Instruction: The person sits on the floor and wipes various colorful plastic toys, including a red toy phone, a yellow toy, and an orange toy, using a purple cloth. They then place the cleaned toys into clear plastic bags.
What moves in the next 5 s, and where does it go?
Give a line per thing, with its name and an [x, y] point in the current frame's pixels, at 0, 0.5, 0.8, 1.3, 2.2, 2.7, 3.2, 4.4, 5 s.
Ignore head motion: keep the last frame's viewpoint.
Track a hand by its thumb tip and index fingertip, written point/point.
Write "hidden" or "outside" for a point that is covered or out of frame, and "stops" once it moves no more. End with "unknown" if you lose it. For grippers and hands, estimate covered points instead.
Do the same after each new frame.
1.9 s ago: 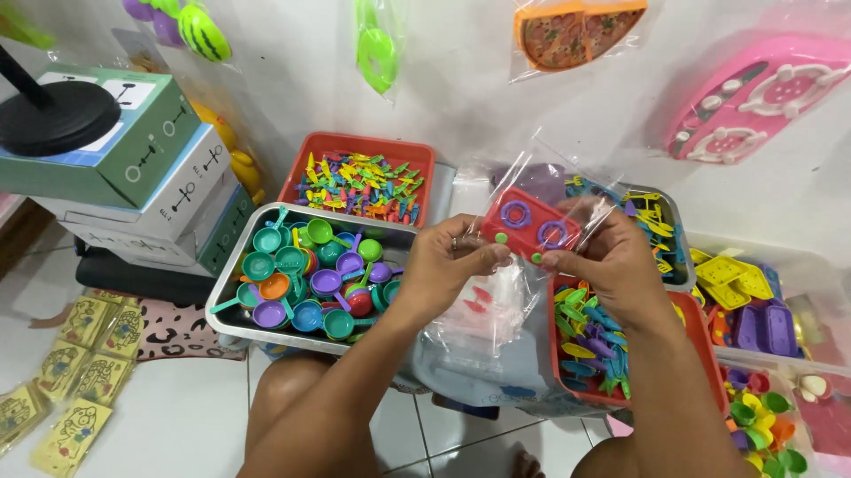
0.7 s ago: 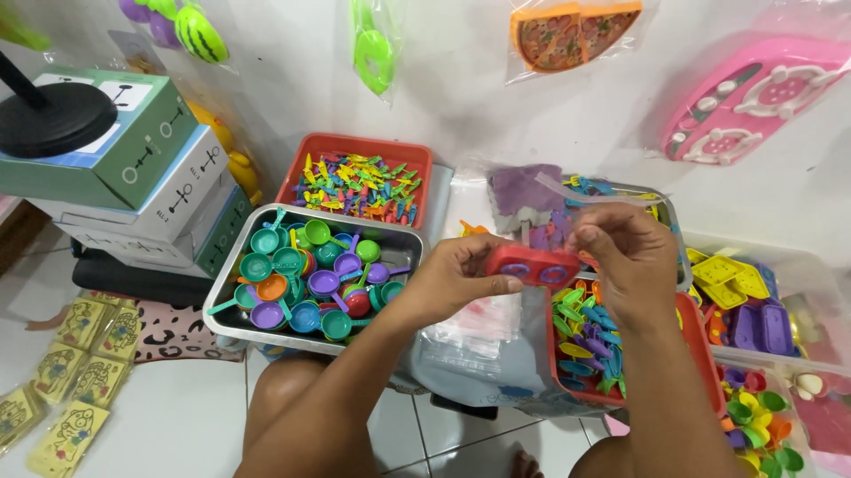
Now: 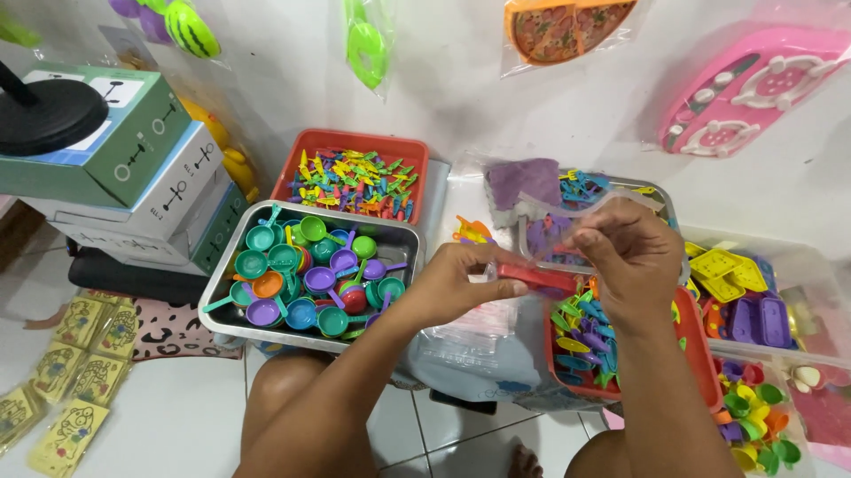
red toy stove: [535, 279] [525, 288] [521, 284] [499, 291] [501, 284] [494, 284] [479, 310] [416, 250] [427, 254]
clear plastic bag: [556, 242] [563, 232] [535, 226] [505, 222] [512, 191] [502, 226] [458, 230] [382, 166] [410, 179]
left hand: [522, 293]/[524, 267] [525, 291]/[532, 267] [512, 270]/[517, 258] [488, 237]/[504, 240] [487, 232]/[493, 223] [491, 241]/[496, 218] [439, 202]/[450, 184] [376, 164]/[386, 145] [403, 178]/[412, 156]
right hand: [580, 230]/[588, 226] [598, 227]/[604, 225] [550, 254]/[559, 192] [521, 277]/[515, 270] [525, 264]/[526, 248] [515, 276]/[515, 225] [490, 313]/[477, 276] [484, 264]/[485, 252] [505, 236]/[504, 221]

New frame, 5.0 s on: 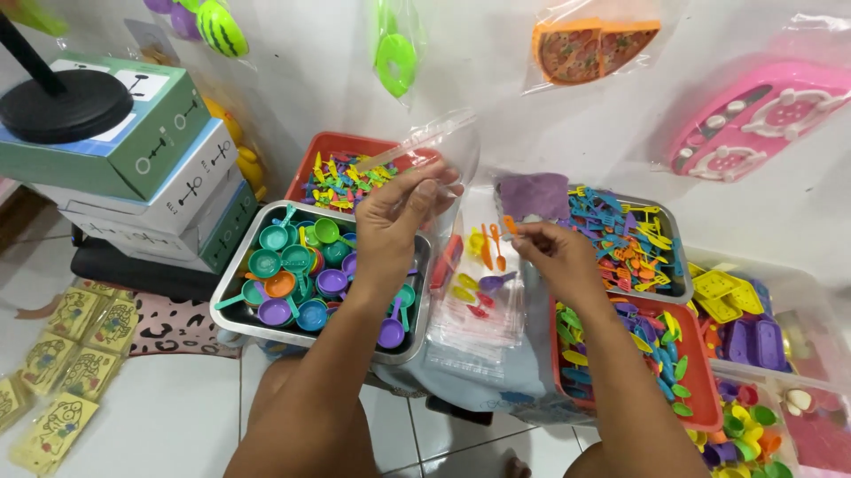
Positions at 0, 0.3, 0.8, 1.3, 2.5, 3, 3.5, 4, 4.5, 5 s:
red toy stove: [448, 260] [455, 265] [462, 287] [457, 293] [502, 296] [494, 294] [494, 298] [493, 299] [488, 305] [484, 305]
clear plastic bag: [436, 186] [451, 194] [476, 223] [478, 225] [535, 236] [535, 239] [534, 244] [534, 244] [521, 249] [525, 244]
orange toy cutlery set: [497, 243] [518, 230] [540, 235] [524, 230] [654, 188] [592, 198] [569, 207] [581, 210] [544, 226] [573, 201]
left hand: [430, 184]/[439, 164] [444, 187]/[453, 166] [476, 201]/[492, 193] [507, 237]/[498, 197] [564, 242]/[569, 236] [549, 250]/[555, 225] [547, 250]/[548, 230] [538, 244]/[539, 226] [541, 250]/[540, 224] [529, 225]/[535, 218]
right hand: [517, 247]/[516, 232] [532, 240]/[532, 220] [559, 253]/[570, 212] [541, 246]/[546, 221] [671, 204]/[697, 183] [600, 208]/[619, 196] [576, 220]/[594, 206] [597, 218]/[611, 206] [557, 234]/[571, 220] [591, 205]/[602, 195]

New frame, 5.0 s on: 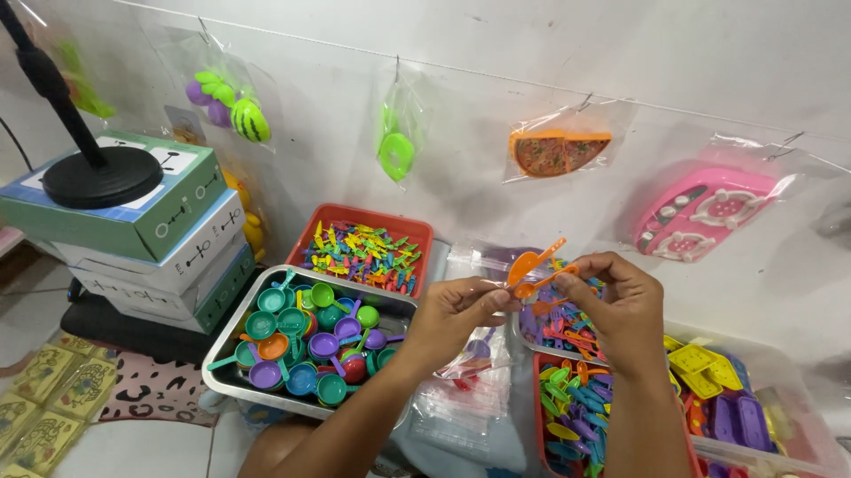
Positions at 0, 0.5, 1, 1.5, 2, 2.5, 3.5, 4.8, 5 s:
red toy stove: [465, 368] [472, 371] [465, 371] [468, 350] [476, 360] [462, 348] [488, 363] [493, 367] [495, 368]
clear plastic bag: [503, 312] [503, 308] [498, 313] [498, 291] [496, 298] [492, 292] [530, 290] [522, 296] [516, 295]
orange toy cutlery set: [539, 276] [525, 279] [513, 293] [509, 275] [502, 285] [512, 281] [533, 290] [526, 305] [522, 310]
left hand: [506, 295]/[511, 290] [512, 307]/[511, 288] [507, 304]/[512, 287] [499, 286]/[505, 274] [490, 278]/[499, 262] [485, 275]/[494, 256] [514, 335]/[517, 316] [516, 337]/[518, 321] [520, 340]/[520, 318]
right hand: [558, 280]/[567, 272] [539, 289]/[550, 280] [524, 303]/[532, 290] [506, 303]/[506, 279] [513, 309]/[517, 294] [529, 297]/[531, 289] [554, 281]/[555, 269] [542, 277]/[540, 268] [533, 288]/[528, 284]

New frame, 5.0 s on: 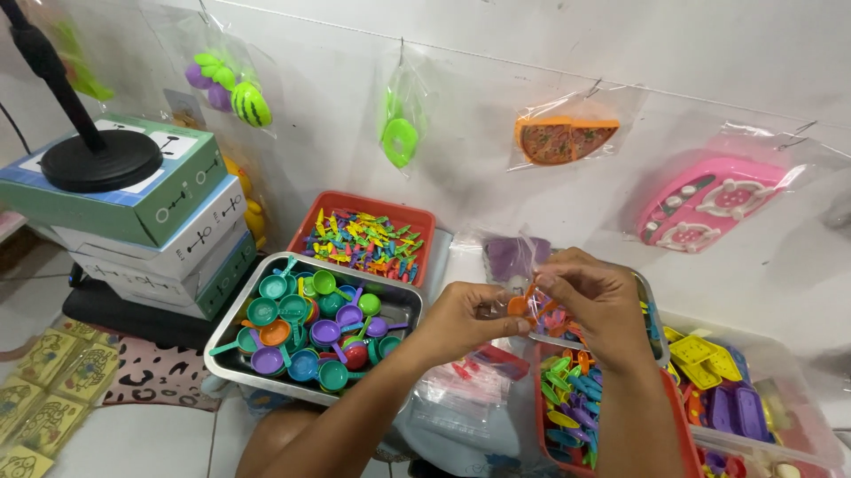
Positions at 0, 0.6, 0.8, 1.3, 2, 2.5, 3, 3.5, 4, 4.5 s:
red toy stove: [499, 358] [501, 344] [481, 343] [478, 356] [500, 346] [510, 349] [505, 355] [505, 352] [507, 343] [515, 336]
clear plastic bag: [521, 285] [538, 273] [534, 273] [518, 292] [551, 262] [557, 249] [551, 256] [560, 264] [556, 247] [580, 248]
orange toy cutlery set: [527, 300] [534, 289] [526, 286] [523, 308] [526, 296] [539, 275] [532, 278] [534, 300] [517, 300] [527, 295]
left hand: [524, 330]/[525, 309] [521, 300]/[521, 290] [513, 299]/[512, 283] [513, 308]/[512, 295] [515, 345]/[526, 319] [517, 368]/[539, 321] [511, 359]/[530, 313] [511, 367]/[521, 331] [516, 357]/[524, 320] [511, 358]/[515, 330]
right hand: [539, 278]/[534, 274] [543, 285]/[545, 273] [531, 282]/[532, 267] [523, 286]/[529, 278] [548, 275]/[547, 267] [564, 262]/[564, 252] [552, 284]/[548, 270] [555, 272]/[551, 251] [526, 309]/[523, 293] [533, 305]/[536, 292]

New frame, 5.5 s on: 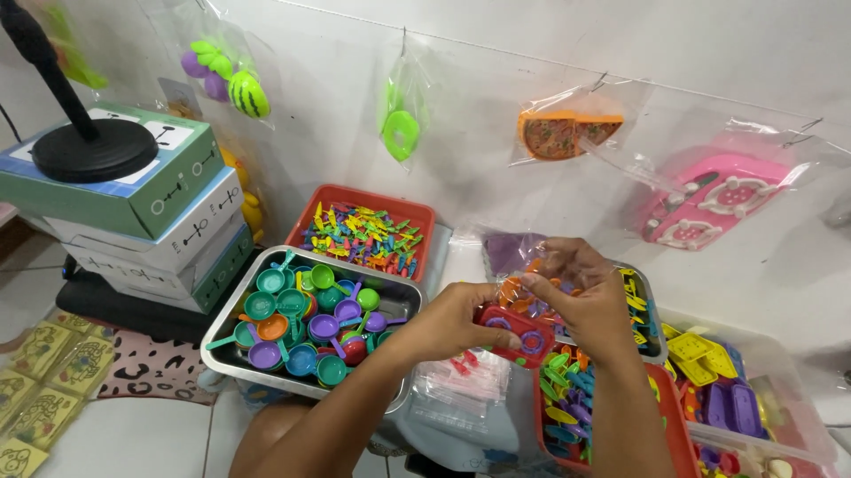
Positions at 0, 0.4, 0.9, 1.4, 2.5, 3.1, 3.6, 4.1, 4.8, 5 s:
red toy stove: [516, 336] [515, 332] [517, 326] [515, 333] [515, 338] [513, 319] [511, 314] [515, 302] [507, 303] [496, 309]
clear plastic bag: [572, 239] [572, 247] [576, 253] [578, 258] [593, 257] [553, 231] [567, 227] [606, 234] [568, 225] [553, 231]
orange toy cutlery set: [527, 288] [524, 285] [525, 287] [522, 293] [532, 298] [522, 284] [520, 277] [518, 273] [509, 276] [501, 285]
left hand: [514, 350]/[515, 320] [512, 347]/[517, 313] [515, 348]/[513, 258] [516, 344]/[525, 305] [515, 345]/[531, 295] [512, 334]/[516, 278] [510, 335]/[518, 288] [511, 328]/[517, 285] [507, 316]/[513, 279] [497, 323]/[508, 287]
right hand: [525, 280]/[540, 253] [523, 280]/[539, 269] [529, 285]/[546, 279] [530, 284]/[535, 276] [549, 277]/[555, 264] [545, 280]/[551, 257] [553, 271]/[552, 260] [542, 281]/[538, 268] [542, 267]/[534, 258] [542, 270]/[537, 262]

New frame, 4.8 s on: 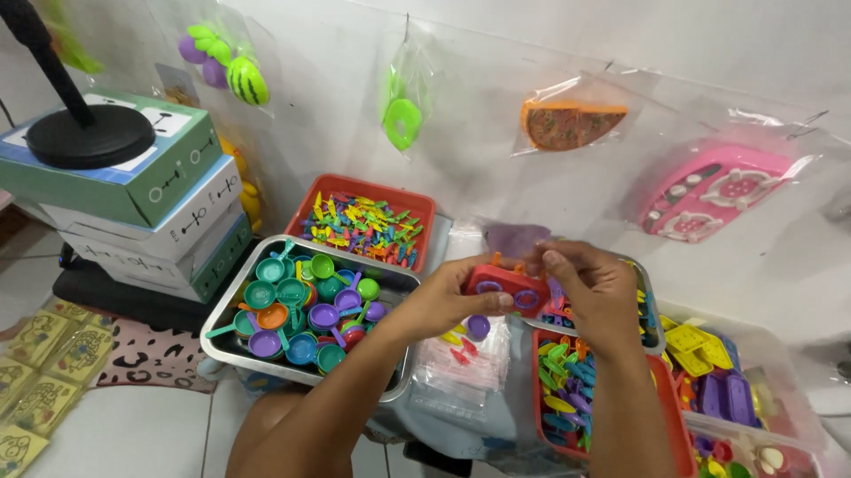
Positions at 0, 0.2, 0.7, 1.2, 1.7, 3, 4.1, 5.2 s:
red toy stove: [508, 291] [498, 297] [452, 273] [453, 281] [471, 285] [502, 325] [504, 335] [497, 294]
clear plastic bag: [572, 212] [557, 218] [481, 187] [484, 201] [507, 213] [560, 282] [540, 243] [500, 208]
orange toy cutlery set: [511, 264] [503, 273] [455, 255] [459, 264] [476, 273] hidden [517, 313] [512, 270]
yellow toy pot: hidden hidden [468, 294] [518, 262] [580, 222] [570, 276] [550, 272] [476, 257]
left hand: [508, 304]/[515, 267] [498, 311]/[510, 275] [447, 222]/[455, 211] [458, 228]/[466, 220] [477, 242]/[488, 235] [519, 306]/[531, 299] [516, 325]/[526, 294] [500, 273]/[496, 253]
right hand: [545, 255]/[537, 246] [545, 258]/[539, 250] [500, 303]/[500, 289] [470, 300]/[481, 305] [589, 249]/[598, 240] [591, 287]/[597, 278] [560, 247]/[553, 234] [549, 245]/[548, 224]

